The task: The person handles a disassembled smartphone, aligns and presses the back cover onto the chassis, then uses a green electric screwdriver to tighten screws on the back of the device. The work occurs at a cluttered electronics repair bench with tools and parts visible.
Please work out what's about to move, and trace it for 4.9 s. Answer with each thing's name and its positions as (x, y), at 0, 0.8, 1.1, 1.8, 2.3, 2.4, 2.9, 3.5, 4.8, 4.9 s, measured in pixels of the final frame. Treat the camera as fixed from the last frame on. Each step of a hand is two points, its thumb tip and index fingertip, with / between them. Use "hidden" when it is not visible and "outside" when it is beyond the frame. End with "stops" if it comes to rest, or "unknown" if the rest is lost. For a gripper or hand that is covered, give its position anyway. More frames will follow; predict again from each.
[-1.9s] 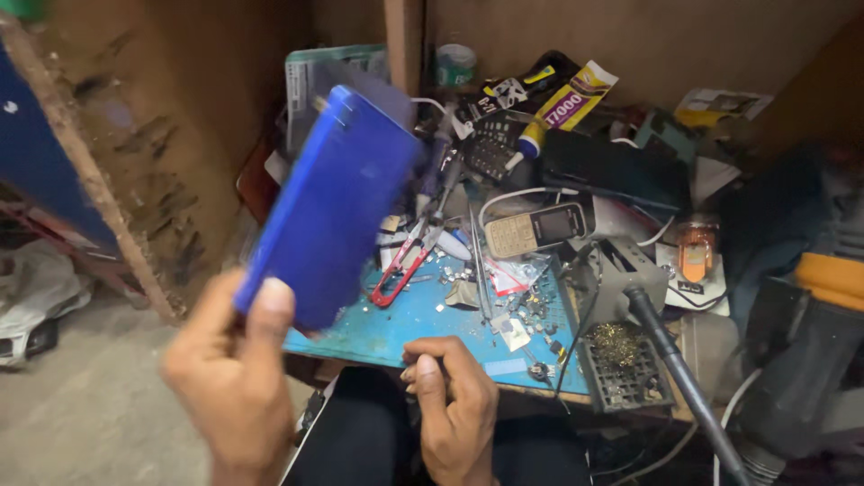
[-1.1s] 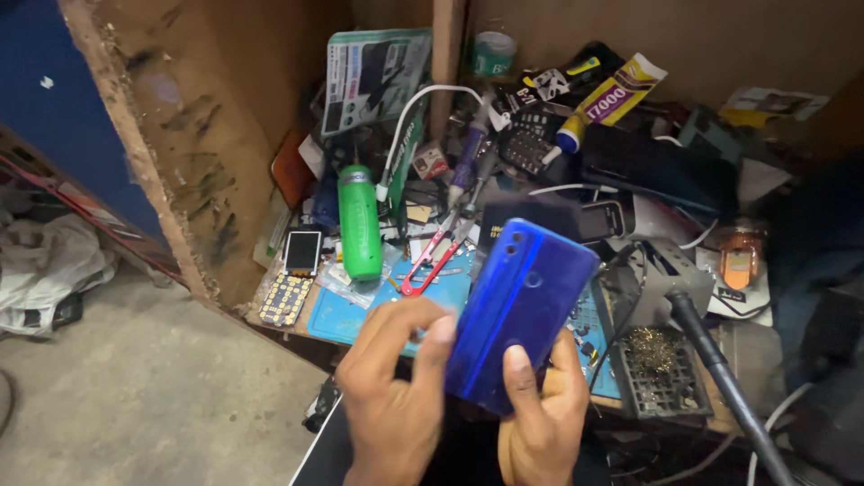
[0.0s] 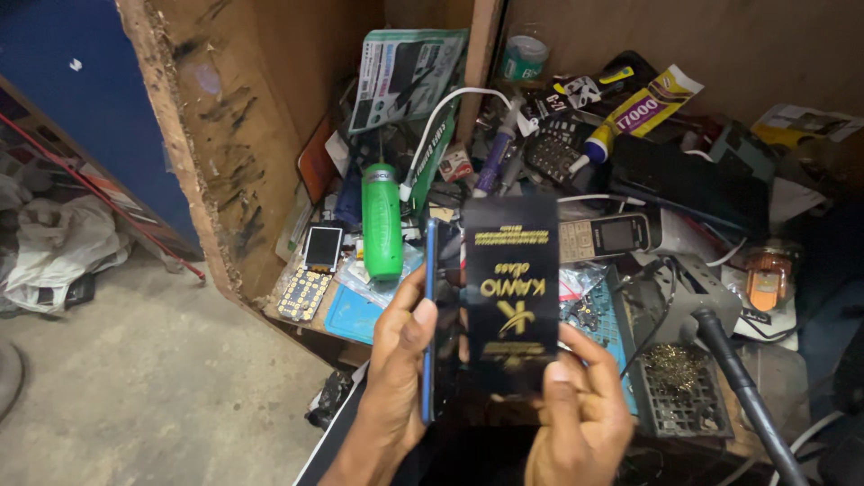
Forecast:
smartphone chassis with screen: (437, 321) (430, 333) (423, 340) (451, 335) (448, 330) (448, 331) (455, 325) (446, 318) (463, 327) (466, 328)
black KAWIO glass card: (510, 297) (545, 331) (568, 328) (507, 330) (500, 382) (500, 382) (504, 374) (588, 348) (509, 381) (512, 381)
left hand: (426, 305)/(450, 260) (381, 311)/(466, 275) (366, 316)/(459, 280) (399, 309)/(471, 306) (403, 293)/(468, 300) (403, 294)/(467, 300) (411, 300)/(455, 288) (417, 305)/(450, 280) (425, 319)/(469, 283) (431, 323)/(468, 280)
right hand: (553, 370)/(562, 329) (535, 375)/(598, 338) (573, 362)/(565, 329) (501, 378)/(487, 369) (506, 389)/(484, 359) (505, 389)/(484, 359) (503, 386)/(488, 357) (557, 369)/(663, 336) (505, 377)/(511, 343) (505, 376)/(513, 338)

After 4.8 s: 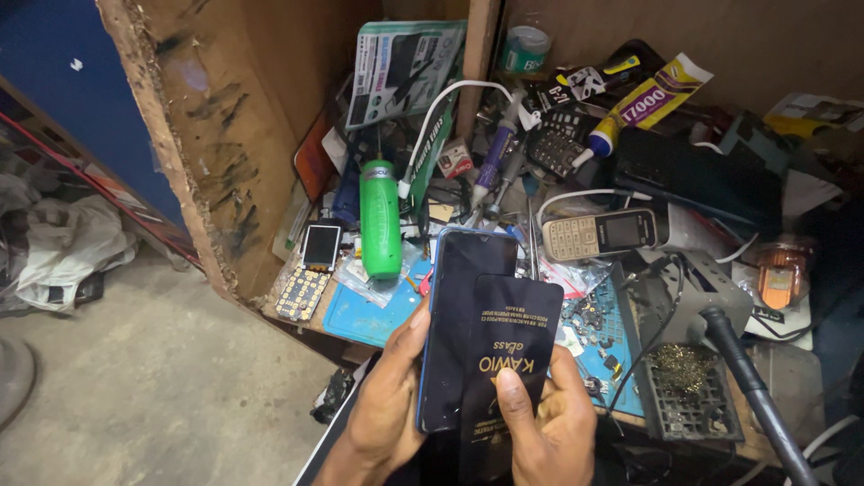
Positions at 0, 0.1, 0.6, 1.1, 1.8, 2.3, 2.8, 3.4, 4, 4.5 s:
blue phone back cover: hidden hidden (452, 339) (459, 322) (446, 308) (454, 312) (463, 323) (463, 322) (471, 323) (462, 308)
smartphone chassis with screen: (462, 324) (464, 324) (444, 336) (459, 322) (446, 308) (454, 312) (463, 323) (463, 322) (471, 323) (462, 308)
black KAWIO glass card: (510, 378) (513, 378) (528, 365) (516, 372) (569, 418) (539, 460) (542, 455) (540, 456) (548, 454) (546, 461)
left hand: (422, 316)/(468, 279) (428, 320)/(467, 276) (453, 331)/(430, 256) (456, 328)/(428, 263) (429, 286)/(428, 240) (439, 295)/(440, 234) (456, 305)/(445, 238) (455, 305)/(448, 239) (463, 309)/(448, 239) (476, 308)/(447, 248)
right hand: (505, 374)/(512, 339) (506, 374)/(515, 335) (528, 371)/(541, 333) (498, 385)/(493, 366) (570, 407)/(584, 354) (533, 423)/(535, 379) (533, 401)/(532, 383) (530, 401)/(528, 384) (539, 403)/(546, 393) (532, 406)/(528, 382)

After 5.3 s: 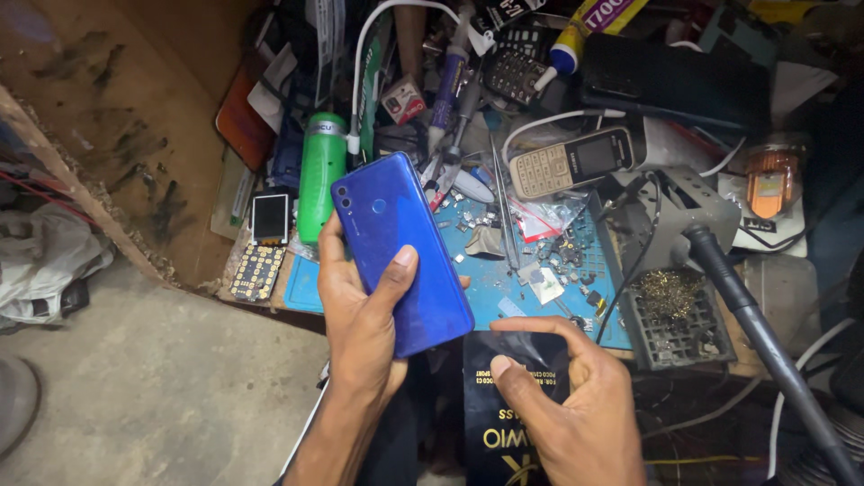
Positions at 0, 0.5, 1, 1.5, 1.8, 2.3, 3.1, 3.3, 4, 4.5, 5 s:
blue phone back cover: (401, 254) (400, 251) (396, 251) (389, 250) (394, 250) (396, 252) (389, 269) (388, 268) (394, 274) (391, 269) (404, 287)
smartphone chassis with screen: (401, 254) (400, 251) (396, 251) (389, 250) (394, 250) (396, 252) (389, 269) (388, 268) (394, 274) (391, 269) (404, 287)
black KAWIO glass card: (514, 418) (503, 415) (495, 410) (483, 409) (483, 411) (458, 412) (458, 422) (453, 423) (463, 421) (471, 418) (528, 391)
left hand: (413, 250)/(365, 196) (409, 246)/(356, 199) (410, 248)/(346, 201) (405, 250)/(339, 206) (410, 250)/(343, 206) (416, 251)/(347, 200) (363, 248)/(404, 215) (366, 252)/(408, 217) (371, 257)/(404, 221) (376, 250)/(411, 218) (394, 262)/(428, 230)
right hand: (495, 362)/(495, 332) (489, 362)/(488, 331) (485, 356)/(490, 327) (476, 354)/(480, 330) (472, 358)/(476, 338) (457, 359)/(463, 341) (450, 372)/(461, 352) (449, 373)/(460, 353) (468, 366)/(479, 355) (475, 365)/(474, 351) (538, 335)/(541, 327)

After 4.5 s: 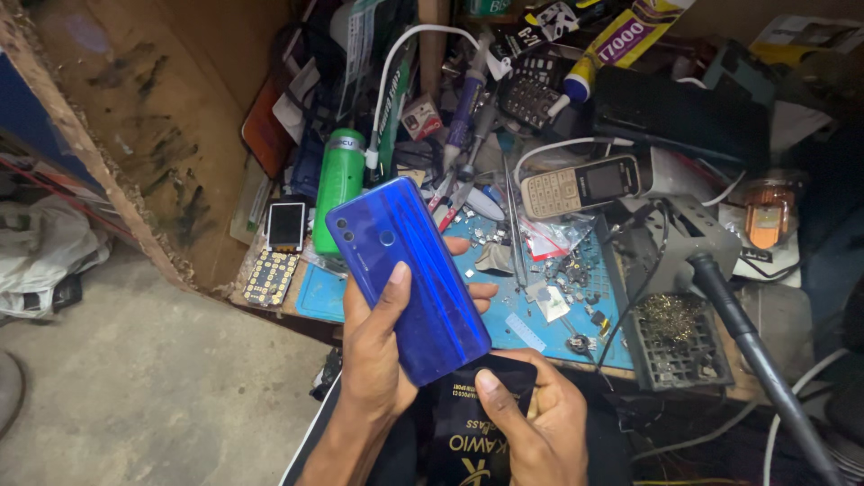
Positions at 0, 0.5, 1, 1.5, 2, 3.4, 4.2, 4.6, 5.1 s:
blue phone back cover: (409, 281) (422, 298) (410, 285) (427, 293) (414, 287) (455, 288) (455, 295) (471, 303) (491, 303)
smartphone chassis with screen: (409, 281) (422, 298) (410, 285) (427, 293) (414, 287) (455, 288) (455, 295) (471, 303) (491, 303)
black KAWIO glass card: (477, 429) (534, 404) (517, 420) (509, 423) (473, 436) (529, 395) (519, 400) (484, 416) (472, 422)
left hand: (397, 262)/(430, 232) (415, 274)/(445, 244) (351, 252)/(434, 227) (360, 260)/(454, 237) (341, 278)/(434, 238) (412, 297)/(408, 269) (399, 292)/(382, 260) (414, 295)/(395, 265) (395, 294)/(419, 269)
right hand: (483, 377)/(480, 363) (545, 350)/(547, 342) (523, 371)/(521, 361) (512, 371)/(510, 364) (470, 384)/(489, 372) (546, 357)/(567, 315) (523, 362)/(525, 330) (501, 369)/(497, 347) (478, 378)/(468, 353)

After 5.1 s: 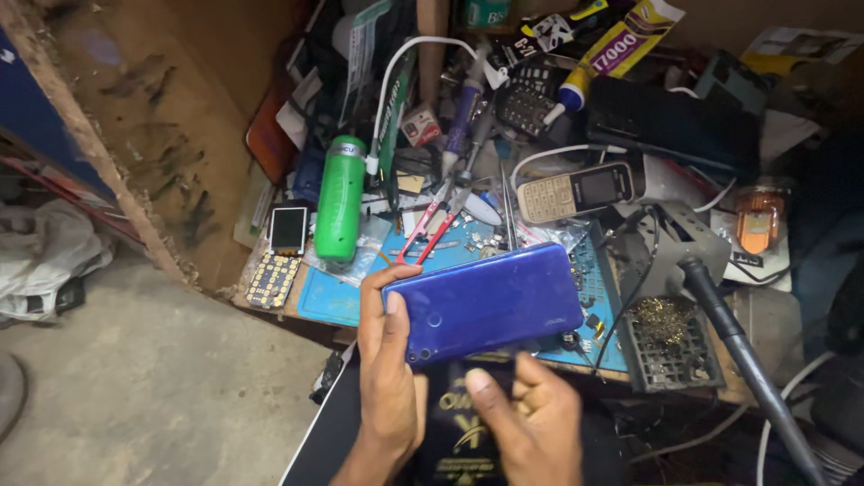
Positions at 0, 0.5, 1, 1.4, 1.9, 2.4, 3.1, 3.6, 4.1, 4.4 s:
blue phone back cover: (483, 304) (487, 305) (494, 304) (483, 292) (450, 261) (449, 260) (430, 261) (394, 278) (394, 279) (434, 306)
smartphone chassis with screen: (483, 304) (487, 305) (494, 304) (483, 292) (447, 261) (446, 260) (426, 262) (389, 281) (383, 282) (367, 267)
black KAWIO glass card: (466, 421) (463, 424) (478, 413) (486, 408) (488, 404) (488, 404) (492, 400) (490, 404) (462, 416) (458, 435)
left hand: (390, 296)/(414, 272) (379, 298)/(422, 272) (391, 299)/(430, 274) (384, 299)/(423, 257) (396, 309)/(408, 234) (382, 295)/(409, 242) (408, 304)/(407, 242) (332, 291)/(411, 252) (323, 285)/(410, 246) (336, 285)/(409, 262)
right hand: (472, 378)/(462, 354) (466, 386)/(454, 354) (486, 369)/(479, 339) (496, 369)/(481, 338) (498, 366)/(484, 333) (499, 368)/(495, 328) (503, 364)/(500, 333) (496, 365)/(494, 333) (458, 385)/(451, 335) (468, 387)/(465, 336)

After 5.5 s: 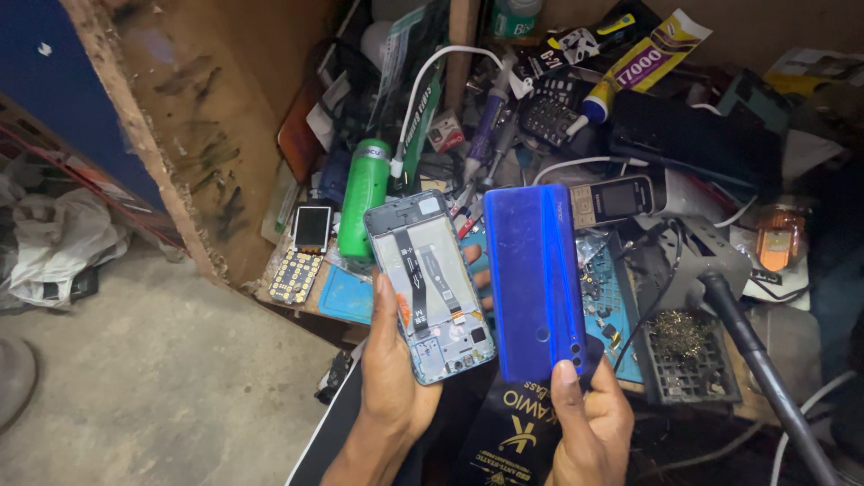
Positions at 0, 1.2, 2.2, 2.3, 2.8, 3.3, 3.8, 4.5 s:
blue phone back cover: (536, 283) (490, 292) (432, 289) (414, 284) (404, 290) (407, 295) (409, 292) (457, 319)
smartphone chassis with screen: (431, 288) (417, 291) (389, 296) (373, 295) (365, 299) (366, 304) (370, 299) (393, 309)
black KAWIO glass card: (524, 421) (486, 438) (518, 420) (526, 414) (561, 306) (497, 167) (473, 160) (466, 186)
left hand: (378, 275)/(439, 235) (417, 289)/(426, 253) (410, 283)/(415, 245) (392, 280)/(393, 237) (384, 284)/(389, 246) (385, 287)/(396, 253) (388, 285)/(394, 253) (411, 302)/(418, 270)
right hand: (561, 364)/(554, 331) (520, 373)/(506, 341) (547, 366)/(531, 364) (560, 373)/(546, 353) (603, 319)/(668, 300) (538, 164)/(534, 133) (496, 185)/(496, 120) (497, 340)/(505, 305)

